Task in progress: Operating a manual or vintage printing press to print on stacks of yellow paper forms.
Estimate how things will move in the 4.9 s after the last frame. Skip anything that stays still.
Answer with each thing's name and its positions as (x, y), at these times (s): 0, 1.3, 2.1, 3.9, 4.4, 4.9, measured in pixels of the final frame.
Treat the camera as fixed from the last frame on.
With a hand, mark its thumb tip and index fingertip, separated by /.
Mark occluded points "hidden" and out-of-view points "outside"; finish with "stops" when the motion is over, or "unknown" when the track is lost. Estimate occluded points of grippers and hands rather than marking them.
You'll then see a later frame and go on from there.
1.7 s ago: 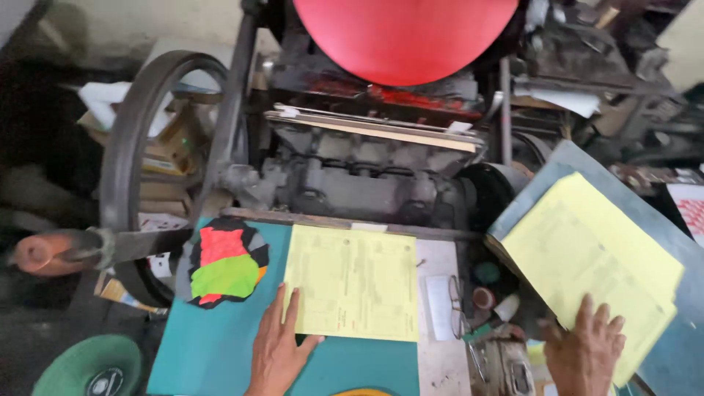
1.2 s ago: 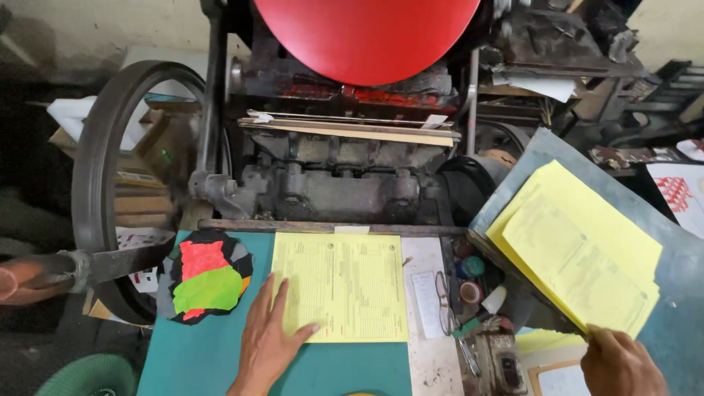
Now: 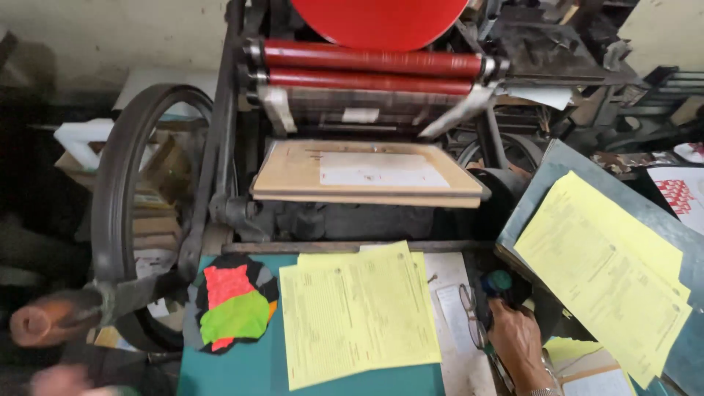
yellow paper form: (603, 280) (603, 280) (603, 280) (603, 280) (555, 258) (518, 241)
left hand: (202, 362)/(172, 340) outside/(369, 384) outside (267, 370)/(263, 383) (323, 381)/(287, 344) (245, 284)/(242, 284)
right hand: (501, 323)/(492, 303) outside/(373, 390) outside unknown

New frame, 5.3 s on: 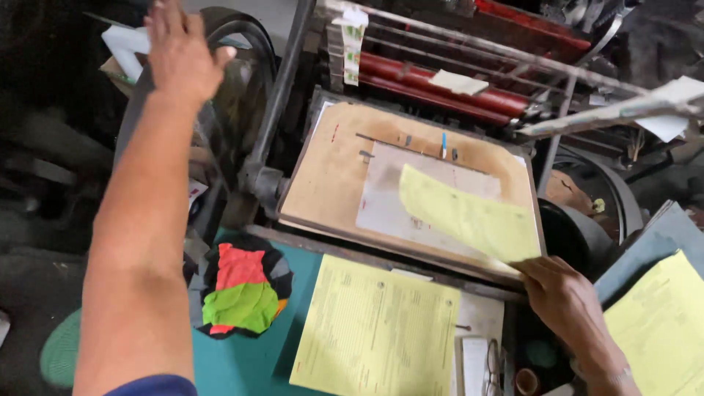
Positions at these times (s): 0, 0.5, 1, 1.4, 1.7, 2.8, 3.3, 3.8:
press lever with orange handle: (176, 49) (171, 123) (74, 254) stops
yellow paper form: (468, 218) (420, 197) (431, 189) (440, 183) (447, 179) (373, 333) (383, 345) (383, 345)
yellow paper form: (660, 330) (660, 330) (660, 330) (659, 345) (568, 303) hidden hidden outside
yellow paper form: hidden hidden hidden hidden hidden (635, 392) (635, 392) (577, 314)
left hand: (228, 50)/(194, 24) (216, 109)/(150, 46) (128, 283)/(22, 287) (275, 304)/(265, 284) (419, 266)/(418, 231) outside/(348, 353) outside/(360, 369) (453, 280)/(452, 248)
right hand: (529, 271)/(520, 259) (457, 251)/(458, 219) outside outside (614, 388)/(603, 369) (528, 327)/(543, 309) unknown

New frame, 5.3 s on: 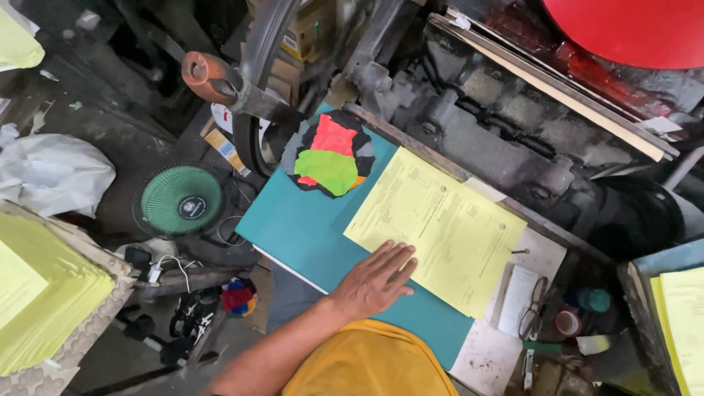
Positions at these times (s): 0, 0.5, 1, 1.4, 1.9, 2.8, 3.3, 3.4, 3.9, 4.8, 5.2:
yellow paper form: hidden (532, 108) (468, 192) (434, 222) (454, 230) (454, 230) hidden hidden hidden hidden hidden
yellow paper form: (685, 330) (643, 244) (531, 122) (534, 110) (522, 124) (503, 147) (444, 229) (447, 230) (447, 230) (447, 230) hidden
yellow paper form: hidden hidden outside outside outside (562, 150) (530, 113) (533, 108) (525, 104) (511, 97) (455, 201)
yellow paper form: hidden hidden hidden hidden hidden outside outside outside outside (574, 159) (514, 106)
left hand: (412, 296)/(414, 263) (506, 198)/(518, 171) (410, 213)/(425, 199) (379, 267)/(383, 205) (385, 272)/(385, 205) (464, 170)/(474, 144) (378, 259)/(390, 222) (381, 263)/(389, 216) (385, 264)/(382, 206) (472, 172)/(481, 134) (372, 234)/(388, 219)

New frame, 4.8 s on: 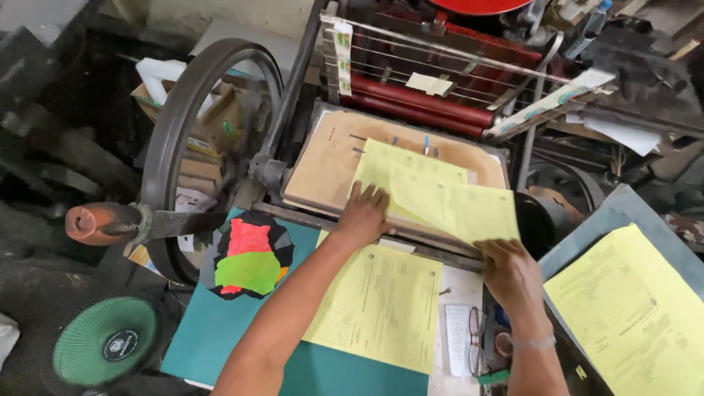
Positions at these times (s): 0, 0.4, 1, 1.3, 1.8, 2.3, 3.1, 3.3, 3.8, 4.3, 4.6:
yellow paper form: (391, 171) (360, 290) (390, 315) (390, 315) (390, 315) (390, 315) hidden hidden hidden hidden hidden
yellow paper form: (456, 207) (402, 168) (407, 168) (409, 169) (413, 169) (382, 256) (389, 310) (389, 310) (389, 310) (389, 310) hidden
yellow paper form: (632, 314) (632, 314) (632, 314) (659, 328) (519, 246) (417, 171) (419, 172) (419, 173) (420, 173) (376, 251) (376, 306)
yellow paper form: hidden hidden hidden hidden (644, 315) (644, 315) (636, 308) (637, 309) (534, 251) (419, 173) (407, 174)
left hand: (389, 230)/(385, 195) (313, 322)/(324, 303) (331, 354)/(316, 298) (335, 348)/(316, 295) (402, 240)/(396, 203) (331, 285)/(341, 267) (334, 345)/(317, 285) (335, 343)/(318, 281) (409, 239)/(404, 198) (331, 288)/(341, 270) (326, 349)/(314, 303)
right hand: (492, 252)/(479, 241) (435, 201)/(427, 194) (575, 364)/(623, 352) outside (553, 314)/(540, 298) (464, 202)/(454, 198) (595, 376)/(629, 368) (622, 389)/(637, 383) (546, 308)/(534, 292) (456, 207)/(447, 202) (431, 214)/(433, 191)

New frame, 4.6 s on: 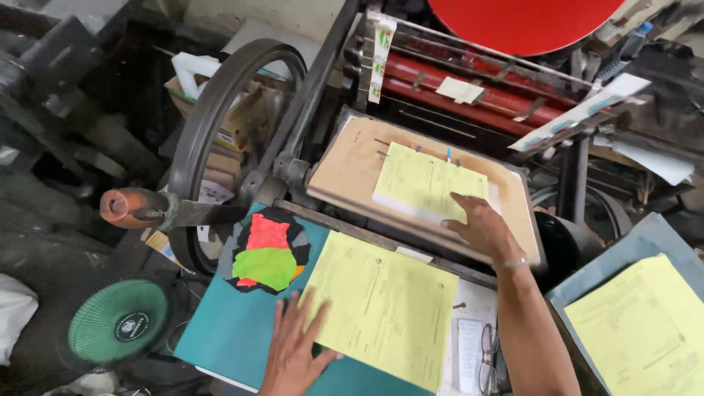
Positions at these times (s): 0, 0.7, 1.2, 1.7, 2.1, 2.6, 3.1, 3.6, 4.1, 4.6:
yellow paper form: (431, 181) (440, 179) (446, 176) (390, 251) (392, 313) (392, 313) (392, 313) (392, 313) hidden hidden
yellow paper form: (644, 335) (672, 358) (586, 312) (439, 184) (439, 173) (439, 173) (439, 173) (414, 243) (375, 309) (408, 315)
yellow paper form: hidden hidden (670, 332) (670, 332) (670, 332) (664, 358) (610, 329) (459, 204) (431, 174) (437, 174)
yellow paper form: hidden hidden hidden hidden hidden hidden (678, 338) (678, 338) (678, 338) (679, 355)
left hand: (335, 353)/(326, 305) (347, 352)/(331, 285) (420, 254)/(415, 219) (343, 273)/(354, 257) (337, 356)/(326, 300) (342, 350)/(329, 287) (399, 280)/(392, 247) (381, 250)/(387, 233) (333, 352)/(317, 295) (348, 348)/(335, 287)
right hand: (452, 224)/(455, 201) outside (613, 394)/(602, 370) (483, 220)/(468, 212) (457, 237)/(456, 214) outside outside/(607, 388) (504, 246)/(491, 236) (469, 234)/(466, 205) outside

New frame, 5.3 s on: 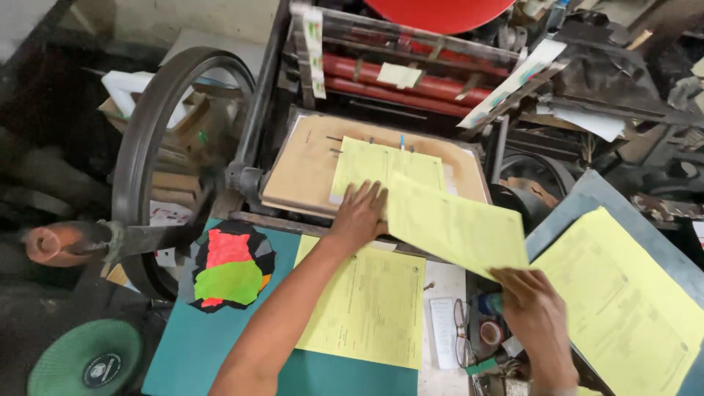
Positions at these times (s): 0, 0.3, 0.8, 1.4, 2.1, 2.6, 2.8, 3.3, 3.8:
yellow paper form: (380, 167) (361, 229) (333, 312) (362, 327) (362, 327) (362, 327) hidden hidden hidden
yellow paper form: (456, 225) (394, 182) (386, 175) (378, 176) (371, 177) (350, 288) (353, 295) stops
yellow paper form: (621, 297) (621, 297) (621, 297) (604, 304) (449, 217) (376, 167) (381, 166) stops
yellow paper form: hidden hidden hidden hidden (547, 287) (547, 287) (547, 287) (601, 293) (605, 294)
left hand: (390, 227)/(383, 193) (333, 250)/(336, 234) (316, 357)/(294, 302) (322, 361)/(296, 303) (378, 234)/(372, 196) (298, 340)/(308, 320) (311, 348)/(293, 302) (315, 349)/(296, 290) (354, 307)/(328, 250)
right hand: (508, 282)/(495, 269) (445, 210)/(432, 205) (418, 233)/(421, 209) (620, 393)/(628, 385) (493, 264)/(474, 252) (418, 196)/(407, 188) (418, 224)/(417, 202) (587, 362)/(607, 350) (596, 382)/(615, 370)

